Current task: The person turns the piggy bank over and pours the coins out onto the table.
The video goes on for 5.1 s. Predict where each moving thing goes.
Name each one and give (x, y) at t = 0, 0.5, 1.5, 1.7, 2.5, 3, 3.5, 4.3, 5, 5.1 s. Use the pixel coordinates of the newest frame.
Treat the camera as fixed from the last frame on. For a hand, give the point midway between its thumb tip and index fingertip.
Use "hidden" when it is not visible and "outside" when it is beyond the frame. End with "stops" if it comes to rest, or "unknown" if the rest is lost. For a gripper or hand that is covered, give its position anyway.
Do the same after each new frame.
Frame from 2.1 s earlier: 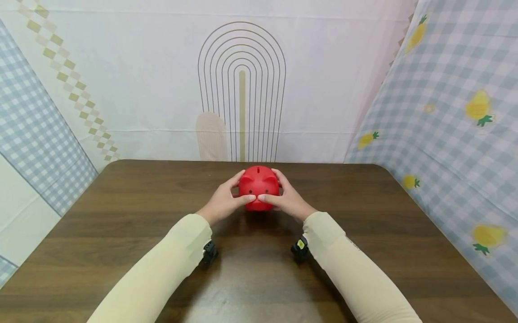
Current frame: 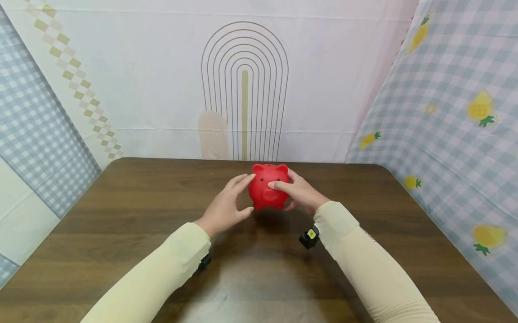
red piggy bank: (269, 188) (269, 187) (268, 189) (267, 190) (266, 198) (265, 198) (262, 194) (255, 186) stops
black round plug: hidden hidden hidden hidden hidden hidden (269, 214) (265, 198) (264, 194) (264, 193)
left hand: (256, 192) (259, 194) (261, 195) (261, 196) (265, 203) (263, 203) (259, 196) (251, 183) (248, 180) (248, 180)
right hand: (274, 178) (275, 179) (273, 180) (273, 181) (272, 190) (272, 190) (275, 184) (276, 175) (280, 180) (279, 181)

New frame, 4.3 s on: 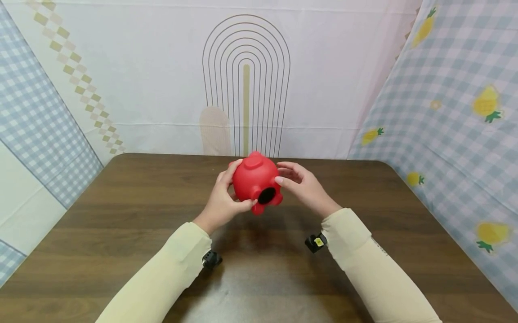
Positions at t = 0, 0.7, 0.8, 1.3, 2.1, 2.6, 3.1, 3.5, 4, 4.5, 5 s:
black round plug: (267, 195) (266, 190) (266, 189) (265, 187) (265, 184) (263, 185) (263, 187) stops
right hand: (278, 171) (282, 177) (281, 177) (276, 181) (267, 186) (264, 188) (264, 188) (264, 188) stops

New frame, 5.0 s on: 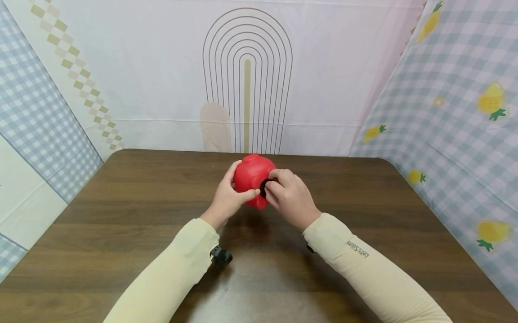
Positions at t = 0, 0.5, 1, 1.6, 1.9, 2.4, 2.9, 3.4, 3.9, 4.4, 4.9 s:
black round plug: (265, 188) (265, 187) (266, 187) (277, 185) (282, 184) (290, 183) (296, 182) (298, 189) (301, 196) (304, 199) (306, 203)
right hand: (268, 188) (269, 187) (271, 188) (279, 185) (285, 184) (295, 183) (300, 184) (301, 189) (306, 197) (308, 199) (310, 203)

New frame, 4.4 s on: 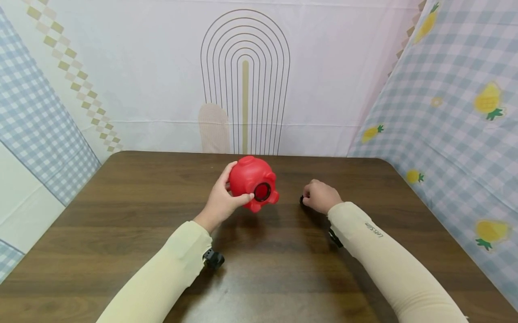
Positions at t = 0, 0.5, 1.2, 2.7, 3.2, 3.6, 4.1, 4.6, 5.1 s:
red piggy bank: (253, 182) (254, 183) (256, 183) (259, 187) (259, 188) (261, 190) (264, 192) (266, 196) (268, 196)
left hand: (248, 177) (249, 177) (250, 178) (255, 182) (256, 185) (258, 189) (261, 192) (264, 198) (266, 198)
right hand: (307, 200) (309, 203) (310, 204) (294, 182) (283, 177) (278, 171) (274, 171) (272, 177) (273, 177)

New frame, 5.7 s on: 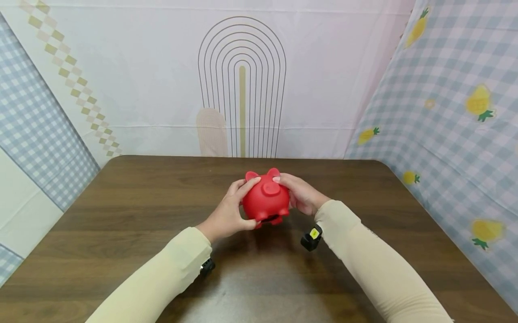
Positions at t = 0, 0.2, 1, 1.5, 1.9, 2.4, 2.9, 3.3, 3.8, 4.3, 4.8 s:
red piggy bank: (266, 197) (267, 196) (270, 188) (268, 190) (265, 193) (263, 192) (260, 193) (262, 172) (262, 176) (262, 186) (260, 186)
left hand: (262, 200) (261, 198) (252, 184) (253, 176) (259, 180) (256, 178) (253, 179) (258, 170) (259, 174) (258, 176) (256, 178)
right hand: (273, 178) (274, 177) (282, 172) (279, 175) (274, 177) (272, 176) (269, 179) (274, 168) (274, 173) (272, 176) (270, 178)

